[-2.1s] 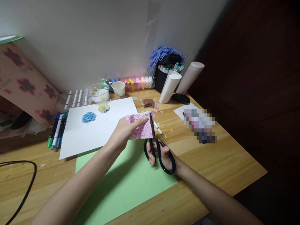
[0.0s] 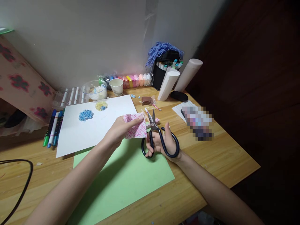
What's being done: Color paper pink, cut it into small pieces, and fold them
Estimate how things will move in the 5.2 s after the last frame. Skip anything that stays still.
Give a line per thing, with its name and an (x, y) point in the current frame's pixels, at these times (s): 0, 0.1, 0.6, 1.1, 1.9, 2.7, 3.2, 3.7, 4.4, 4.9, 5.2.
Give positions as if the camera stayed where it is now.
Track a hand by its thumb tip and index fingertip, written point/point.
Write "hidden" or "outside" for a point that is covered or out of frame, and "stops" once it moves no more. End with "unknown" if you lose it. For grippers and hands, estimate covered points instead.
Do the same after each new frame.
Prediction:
black scissors: (157, 133) (161, 129) (168, 127) (149, 145) (150, 144) (150, 144) (150, 143) (152, 140) (152, 139) (150, 141) (150, 141)
pink colored paper: (135, 126) (135, 125) (144, 128) (129, 112) (134, 116) (135, 117) (135, 117) (139, 119) (140, 119) (139, 125) (141, 125)
left hand: (146, 119)/(143, 119) (146, 119)/(143, 119) (154, 123)/(150, 126) (135, 109)/(130, 118) (139, 112)/(135, 118) (141, 112)/(138, 119) (142, 113)/(138, 119) (147, 115)/(142, 121) (148, 115)/(143, 123) (146, 116)/(143, 121) (147, 116)/(145, 121)
right hand: (167, 120)/(148, 141) (169, 118)/(152, 134) (153, 128)/(156, 132) (158, 141)/(141, 153) (162, 145)/(145, 154) (171, 142)/(144, 153) (160, 146)/(145, 152) (169, 143)/(147, 150) (158, 145)/(147, 149) (161, 139)/(142, 148) (158, 141)/(144, 149)

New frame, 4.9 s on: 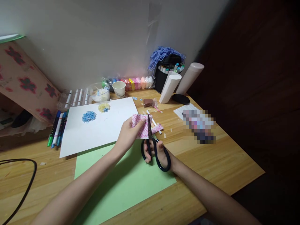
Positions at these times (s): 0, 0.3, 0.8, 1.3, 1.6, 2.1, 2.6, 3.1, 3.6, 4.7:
black scissors: (152, 142) (152, 143) (153, 143) (164, 133) (167, 131) (160, 138) (153, 146) (152, 146) (152, 144) (153, 142)
pink colored paper: (142, 126) (143, 127) (143, 127) (145, 131) (150, 133) (144, 119) (136, 114) (139, 116) (139, 116) (142, 120)
left hand: (148, 118)/(145, 123) (149, 118)/(147, 123) (150, 118)/(147, 124) (152, 122)/(149, 128) (157, 126)/(155, 127) (145, 116)/(142, 122) (137, 113)/(134, 118) (139, 115)/(136, 122) (140, 115)/(136, 122) (142, 117)/(137, 126)
right hand: (163, 141)/(144, 150) (160, 143)/(146, 150) (153, 144)/(146, 151) (153, 131)/(151, 135) (153, 133)/(154, 135) (170, 132)/(149, 144) (167, 145)/(147, 156) (164, 148)/(147, 156) (163, 147)/(148, 155) (162, 144)/(148, 152)

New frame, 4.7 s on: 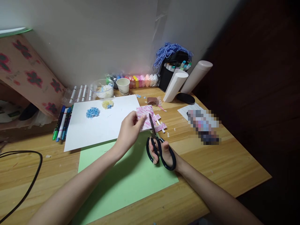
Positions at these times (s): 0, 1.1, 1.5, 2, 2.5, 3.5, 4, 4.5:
black scissors: (156, 140) (157, 138) (157, 139) (159, 138) (165, 132) (153, 144) stops
pink colored paper: (146, 117) (148, 121) (148, 122) (150, 124) (151, 127) (145, 111) stops
left hand: (146, 115)/(141, 123) (149, 119)/(145, 126) (151, 119)/(146, 125) (154, 121)/(148, 128) (155, 123)/(150, 130) (144, 114)/(143, 121) (145, 116)/(142, 124) (144, 115)/(142, 124)
right hand: (166, 143)/(151, 150) (166, 141)/(150, 148) (164, 141)/(150, 148) (165, 139)/(152, 147) (160, 128)/(154, 136) (165, 141)/(146, 153) (165, 141)/(149, 152) (157, 144)/(150, 153)

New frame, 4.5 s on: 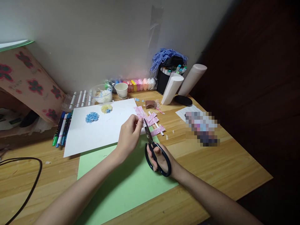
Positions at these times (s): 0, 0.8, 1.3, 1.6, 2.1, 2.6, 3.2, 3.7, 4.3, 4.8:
black scissors: (152, 146) (152, 146) (153, 145) (154, 145) (152, 147) (153, 145) (154, 145) (155, 143) (166, 131) (158, 141)
pink colored paper: (141, 116) (144, 121) (145, 122) (146, 124) (144, 124) (146, 127) (147, 129) (147, 129) (154, 133) (147, 125)
left hand: (142, 119)/(140, 127) (144, 120)/(140, 131) (144, 121)/(141, 131) (146, 122)/(142, 132) (143, 119)/(139, 130) (145, 122)/(141, 132) (146, 124)/(142, 133) (147, 123)/(142, 133) (157, 135)/(151, 144) (145, 121)/(142, 130)
right hand: (154, 147)/(149, 156) (157, 148)/(148, 156) (167, 148)/(147, 155) (164, 147)/(148, 155) (156, 152)/(147, 157) (159, 149)/(147, 155) (161, 147)/(147, 154) (161, 140)/(150, 151) (154, 132)/(156, 135) (167, 136)/(149, 148)

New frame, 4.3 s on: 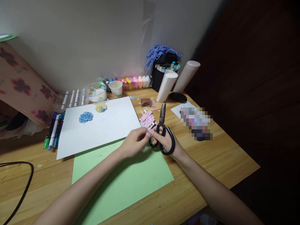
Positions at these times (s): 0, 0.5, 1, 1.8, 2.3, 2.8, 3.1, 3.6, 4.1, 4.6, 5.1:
black scissors: (161, 128) (154, 138) (150, 142) (159, 133) (157, 133) (150, 143) (150, 142) (156, 134) (164, 130) (151, 141) (151, 142)
pink colored paper: (149, 131) (142, 123) (141, 122) (146, 131) (143, 124) (142, 121) (141, 120) (141, 122) (150, 130) (141, 119) (142, 119)
left hand: (152, 133)/(146, 142) (139, 119)/(137, 128) (140, 120)/(138, 128) (149, 128)/(145, 137) (143, 121)/(140, 131) (141, 119)/(137, 130) (141, 120)/(137, 130) (144, 121)/(139, 132) (152, 128)/(150, 139) (139, 119)/(138, 127) (142, 121)/(139, 129)
right hand: (149, 130)/(151, 133) (161, 133)/(145, 146) (160, 143)/(146, 153) (151, 132)/(148, 139) (158, 128)/(147, 138) (157, 142)/(144, 153) (156, 145)/(146, 154) (165, 127)/(148, 143) (152, 131)/(154, 132) (159, 135)/(145, 149) (158, 143)/(146, 153)

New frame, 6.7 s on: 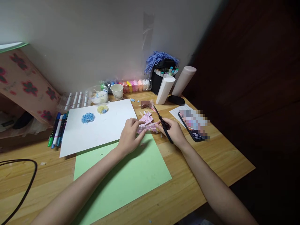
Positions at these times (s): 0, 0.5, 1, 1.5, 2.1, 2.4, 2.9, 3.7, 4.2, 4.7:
black scissors: (163, 123) (168, 122) (150, 143) (151, 141) (155, 137) (166, 130) (151, 141) (150, 141) (161, 132) (152, 140)
pink paper strip: (149, 127) (144, 125) (135, 121) (136, 123) (138, 124) (147, 130) (139, 119) (137, 120) (147, 130) (141, 119)
left hand: (146, 129)/(145, 125) (147, 124)/(146, 127) (141, 117)/(139, 123) (144, 120)/(141, 126) (145, 122)/(144, 125) (152, 130)/(150, 132) (142, 118)/(139, 121) (145, 119)/(140, 123) (154, 132)/(150, 134) (144, 120)/(141, 123)
right hand: (155, 126)/(156, 126) (160, 120)/(159, 125) (158, 140)/(143, 153) (156, 144)/(147, 151) (161, 130)/(147, 143) (153, 128)/(154, 132) (158, 136)/(144, 150) (151, 144)/(146, 150) (150, 132)/(151, 134) (157, 134)/(144, 146)

